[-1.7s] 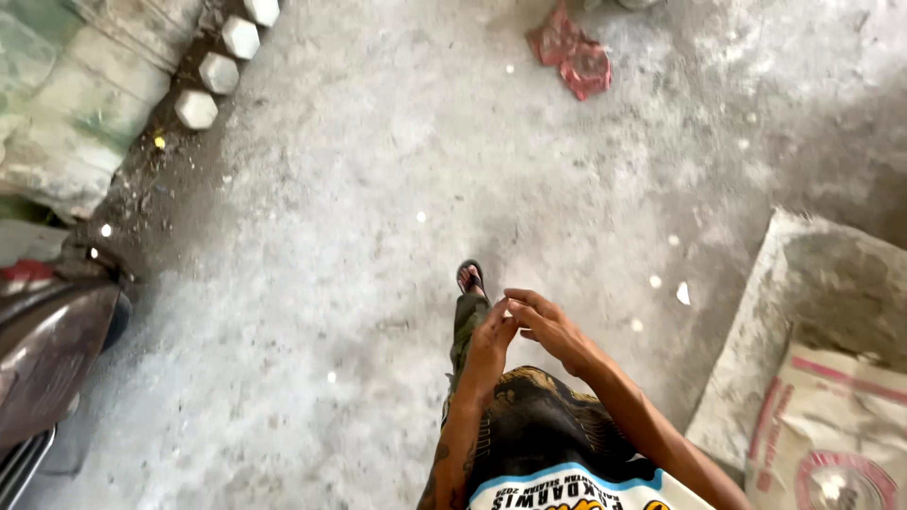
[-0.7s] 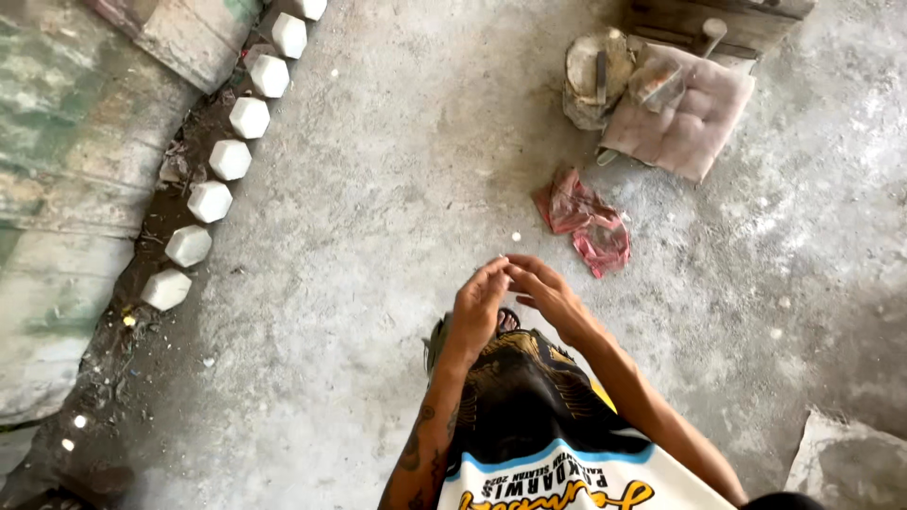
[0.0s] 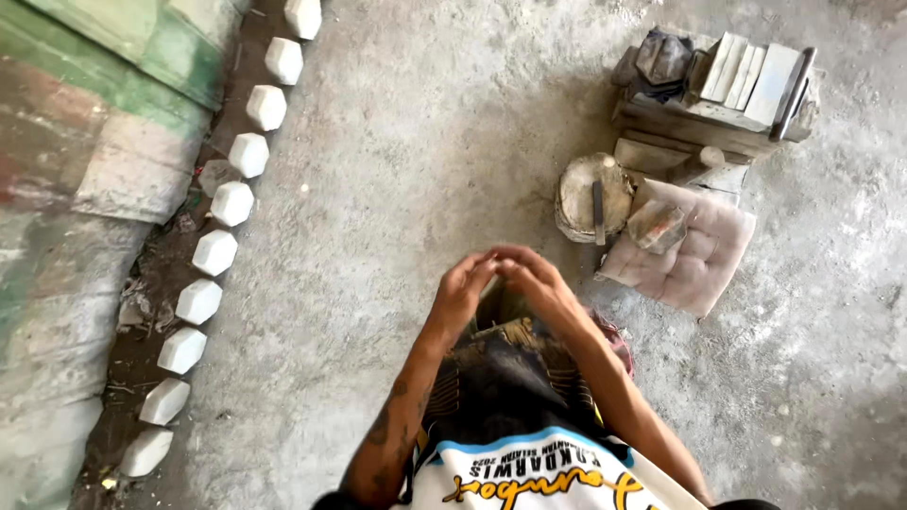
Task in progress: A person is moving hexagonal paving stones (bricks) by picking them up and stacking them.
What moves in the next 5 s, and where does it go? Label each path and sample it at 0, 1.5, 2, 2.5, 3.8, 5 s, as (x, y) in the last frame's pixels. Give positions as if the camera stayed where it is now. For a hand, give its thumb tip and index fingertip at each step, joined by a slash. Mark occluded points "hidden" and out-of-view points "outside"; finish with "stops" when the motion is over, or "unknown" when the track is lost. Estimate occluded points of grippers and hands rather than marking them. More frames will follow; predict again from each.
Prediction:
left hand: (491, 269)/(497, 254) outside outside outside outside outside
right hand: (503, 267)/(493, 253) outside outside outside outside outside

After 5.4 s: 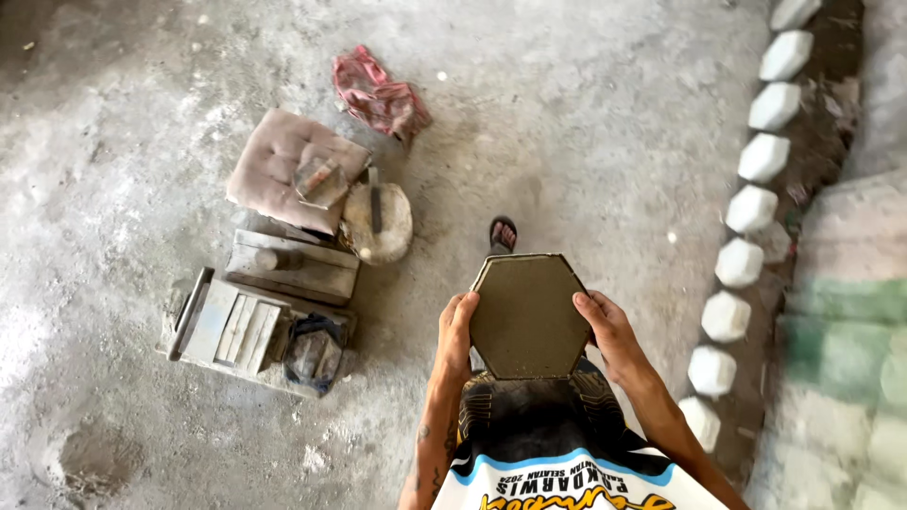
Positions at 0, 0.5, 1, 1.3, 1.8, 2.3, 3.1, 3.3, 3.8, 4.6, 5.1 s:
dark hexagonal paving stone: (529, 316) (475, 18) outside outside outside outside outside outside outside outside outside
left hand: (476, 292)/(485, 304) (425, 40)/(424, 28) outside outside outside outside outside outside outside outside outside
right hand: (577, 297)/(568, 302) outside/(509, 20) outside outside outside outside outside outside outside outside outside

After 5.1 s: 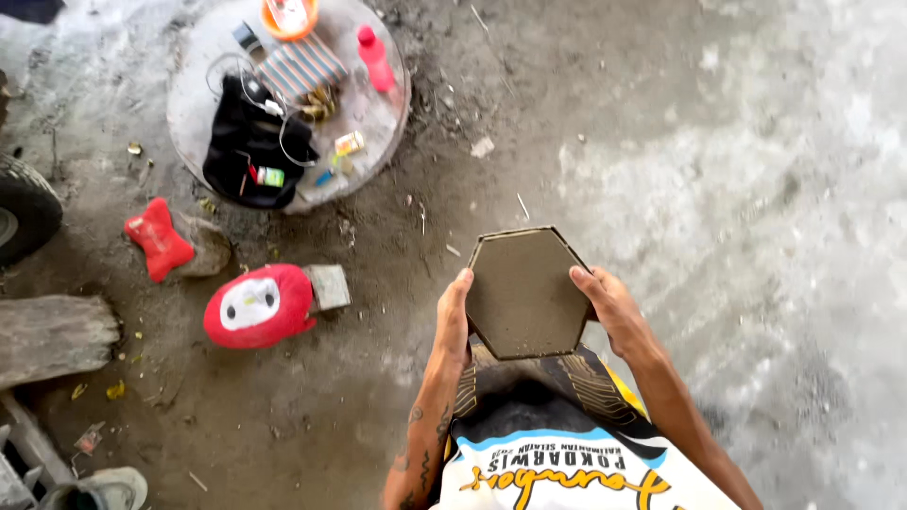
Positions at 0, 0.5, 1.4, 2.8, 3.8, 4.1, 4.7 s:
dark hexagonal paving stone: (527, 293) (512, 35) outside outside outside outside outside
left hand: (464, 270)/(474, 284) (456, 6)/(466, 28) outside outside outside outside outside
right hand: (570, 266)/(568, 285) outside/(545, 17) outside outside outside outside outside

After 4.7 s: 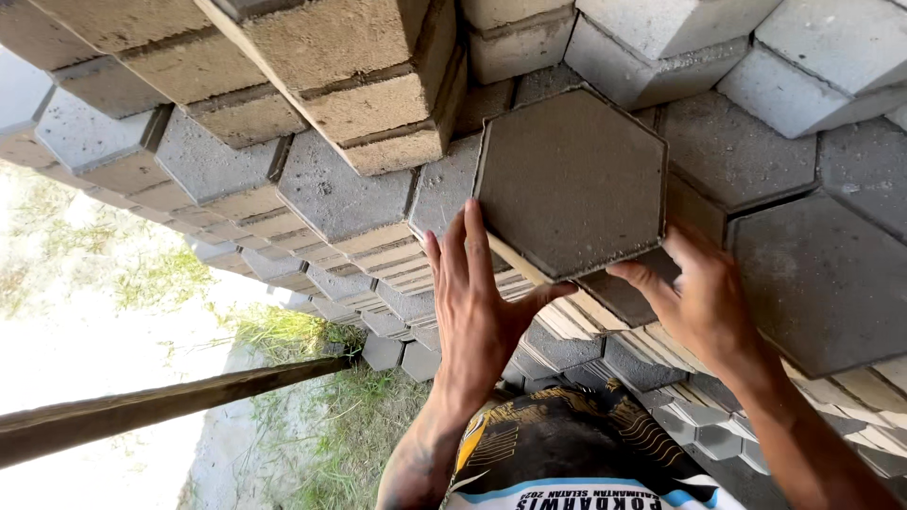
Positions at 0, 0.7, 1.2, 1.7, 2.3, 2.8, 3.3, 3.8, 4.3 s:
dark hexagonal paving stone: (571, 184) (562, 118) (555, 131) (554, 110) (548, 109) (548, 109) hidden hidden hidden
left hand: (574, 292)/(470, 206) (561, 208)/(499, 111) (564, 223)/(495, 129) (572, 205)/(486, 122) (566, 200)/(502, 174) (639, 456)/(621, 412) outside outside outside
right hand: (615, 274)/(636, 232) (604, 198)/(653, 205) (607, 199)/(644, 173) (614, 190)/(628, 161) (601, 226)/(611, 178) (651, 446)/(591, 396) outside outside outside

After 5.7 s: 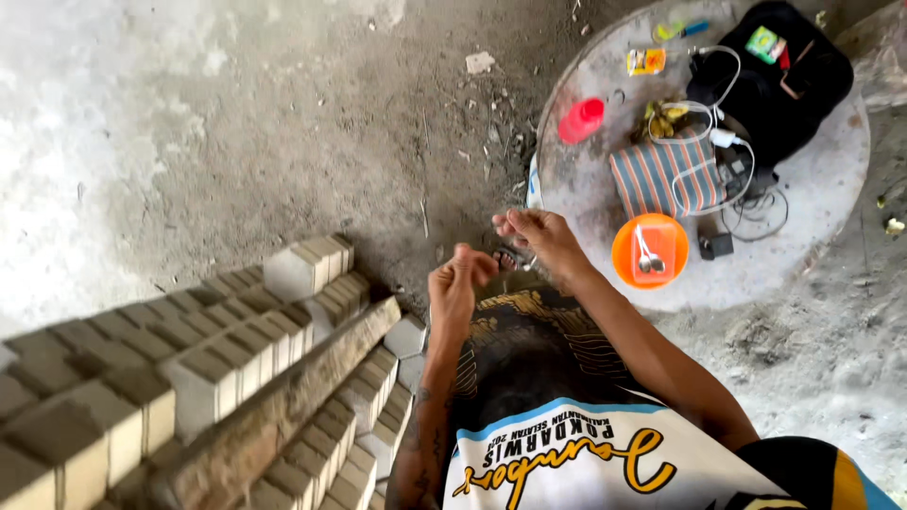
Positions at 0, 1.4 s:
left hand: (464, 249)/(493, 272) outside
right hand: (507, 210)/(503, 229) outside

